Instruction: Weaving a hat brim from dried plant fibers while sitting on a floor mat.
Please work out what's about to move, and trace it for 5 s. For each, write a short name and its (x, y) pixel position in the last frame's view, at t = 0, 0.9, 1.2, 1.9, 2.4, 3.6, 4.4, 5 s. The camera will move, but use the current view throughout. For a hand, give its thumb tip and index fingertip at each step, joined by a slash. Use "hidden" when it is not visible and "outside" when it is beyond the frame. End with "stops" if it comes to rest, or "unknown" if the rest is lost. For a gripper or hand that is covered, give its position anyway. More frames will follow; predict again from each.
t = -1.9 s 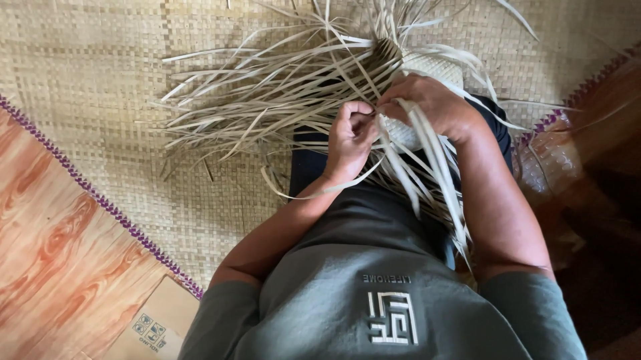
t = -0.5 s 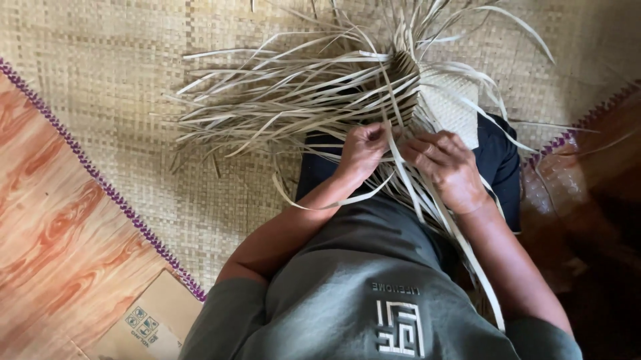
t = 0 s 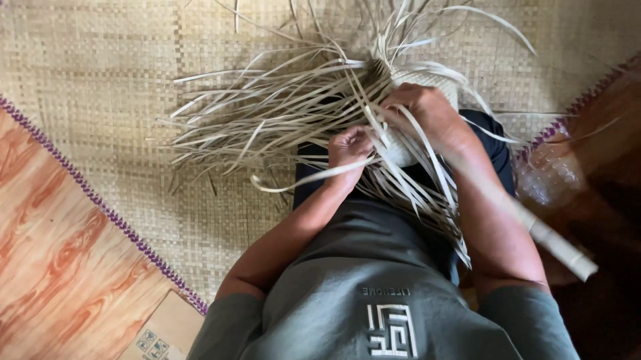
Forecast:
partly woven straw hat with loose fiber strips: (403, 108) (413, 109) (405, 109) (406, 109) (427, 103) (414, 129) (404, 123) (400, 113)
left hand: (376, 133)/(376, 137) (385, 144)/(388, 147) (383, 142)/(385, 133) (370, 111)/(368, 106) (348, 117)/(350, 113) (266, 189)/(263, 161) (380, 141)/(373, 139) (380, 140)/(373, 127)
right hand: (389, 115)/(382, 112) (399, 140)/(397, 139) (366, 102)/(361, 98) (420, 194)/(417, 176) (533, 186)/(571, 172) (406, 180)/(415, 180) (392, 179)/(409, 174) (381, 139)/(377, 128)

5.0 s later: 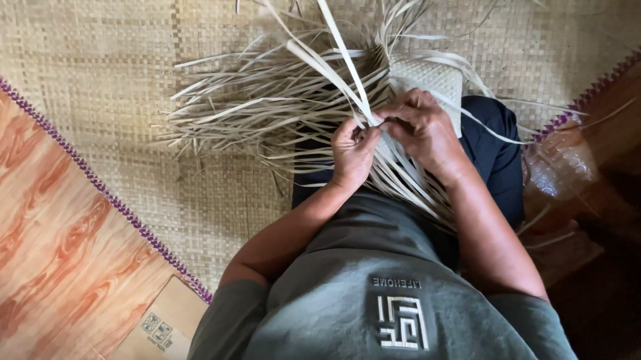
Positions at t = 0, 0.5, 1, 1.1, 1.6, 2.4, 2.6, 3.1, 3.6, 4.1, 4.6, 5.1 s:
partly woven straw hat with loose fiber strips: (405, 102) (406, 112) (399, 103) (399, 102) (404, 106) (411, 98) (412, 100) (409, 101) (408, 103) (412, 102) (418, 99) (413, 101)
left hand: (384, 130)/(376, 117) (382, 116)/(372, 103) (378, 123)/(369, 112) (376, 125)/(367, 111) (381, 126)/(374, 114) (378, 139)/(379, 127) (374, 129)/(365, 124) (370, 134)/(370, 134) (367, 139)/(371, 132) (374, 136)/(381, 131) (375, 133)/(383, 132) (388, 139)/(388, 129)
right hand: (384, 129)/(380, 117) (260, 241)/(252, 236) (384, 102)/(375, 90) (380, 106)/(367, 96) (396, 64)/(383, 68) (409, 131)/(411, 106) (410, 133)/(410, 101) (396, 135)/(376, 127) (376, 121)/(371, 116) (382, 119)/(373, 115) (388, 130)/(371, 126) (377, 101)/(370, 98)

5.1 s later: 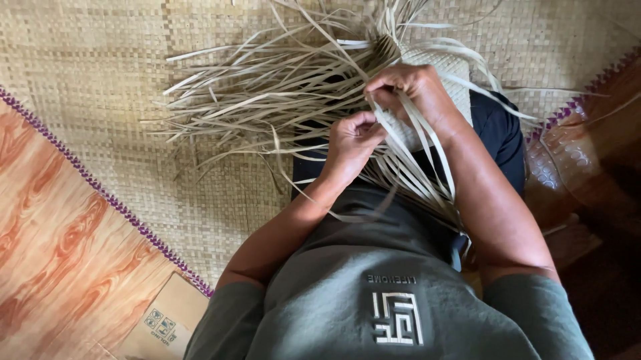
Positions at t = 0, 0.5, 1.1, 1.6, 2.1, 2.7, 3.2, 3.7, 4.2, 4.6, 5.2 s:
partly woven straw hat with loose fiber strips: (413, 94) (411, 94) (416, 90) (418, 95) (414, 94) (417, 95) (416, 95) (421, 104) (424, 95) (444, 96) (446, 94)
left hand: (387, 133)/(387, 122) (381, 122)/(387, 121) (376, 119)/(379, 115) (387, 121)/(389, 120) (385, 116)/(383, 116) (389, 122)/(393, 122) (387, 118)/(388, 120) (297, 27)/(296, 20) (276, 36)/(275, 37) (410, 151)/(409, 108) (368, 96)/(368, 93)
right hand: (375, 94)/(368, 91) (384, 88)/(380, 74) (397, 127)/(387, 127) (386, 106)/(382, 106) (397, 113)/(393, 111) (382, 107)/(386, 100) (414, 158)/(398, 126) (500, 220)/(495, 211) (586, 232)/(608, 234) (458, 149)/(503, 105) (427, 191)/(438, 178)

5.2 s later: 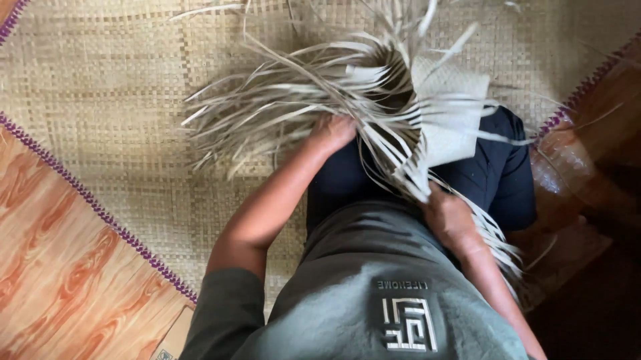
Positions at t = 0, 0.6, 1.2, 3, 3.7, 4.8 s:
partly woven straw hat with loose fiber strips: (429, 116) (415, 128) (405, 118) (400, 117) (391, 114) (401, 109)
left hand: (359, 120)/(359, 118) (351, 157)/(358, 138) (383, 147)/(380, 145) (355, 141)/(351, 118) (359, 138)/(358, 140) (362, 155)/(362, 150)
right hand: (419, 205)/(428, 192) (378, 195)/(390, 200) (388, 181)/(403, 166) (373, 140)/(364, 125) (392, 154)/(391, 129) (415, 163)/(422, 150)

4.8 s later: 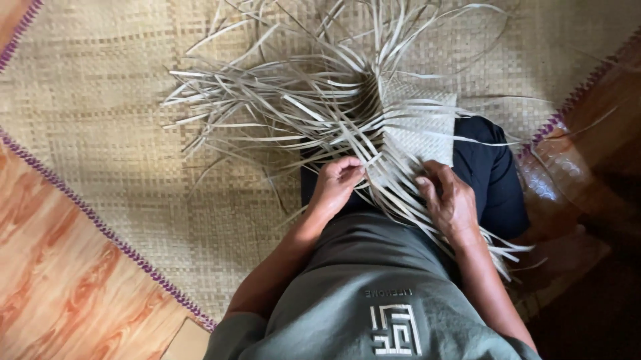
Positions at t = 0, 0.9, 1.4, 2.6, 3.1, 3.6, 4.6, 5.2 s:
partly woven straw hat with loose fiber strips: (401, 128) (394, 142) (403, 137) (402, 139) (401, 141) (405, 146) (408, 133) (403, 126)
left hand: (363, 173)/(363, 168) (145, 228)/(143, 224) (272, 184)/(273, 169) (369, 170)/(372, 166) (344, 189)/(344, 188) (147, 295)/(165, 313) (367, 148)/(366, 147) (368, 160)/(368, 159)
right hand: (418, 182)/(424, 168) (406, 177)/(410, 181) (410, 172)/(414, 171) (379, 176)/(382, 171) (354, 181)/(348, 176) (371, 177)/(363, 168) (556, 55)/(553, 49) unknown

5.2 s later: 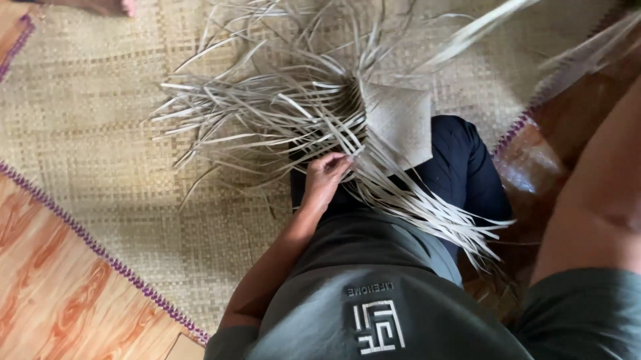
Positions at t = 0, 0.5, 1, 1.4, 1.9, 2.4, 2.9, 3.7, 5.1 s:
partly woven straw hat with loose fiber strips: (381, 124) (381, 126) (364, 123) (361, 123) (364, 124) (362, 125) (362, 125) (366, 128) (359, 125)
left hand: (350, 161)/(350, 159) (347, 163)/(351, 153) (331, 163)/(330, 156) (330, 157)/(334, 156) (336, 156)/(340, 154) (330, 160)/(334, 156) (335, 157)/(337, 151) (345, 159)/(345, 153) (336, 153)/(330, 147)

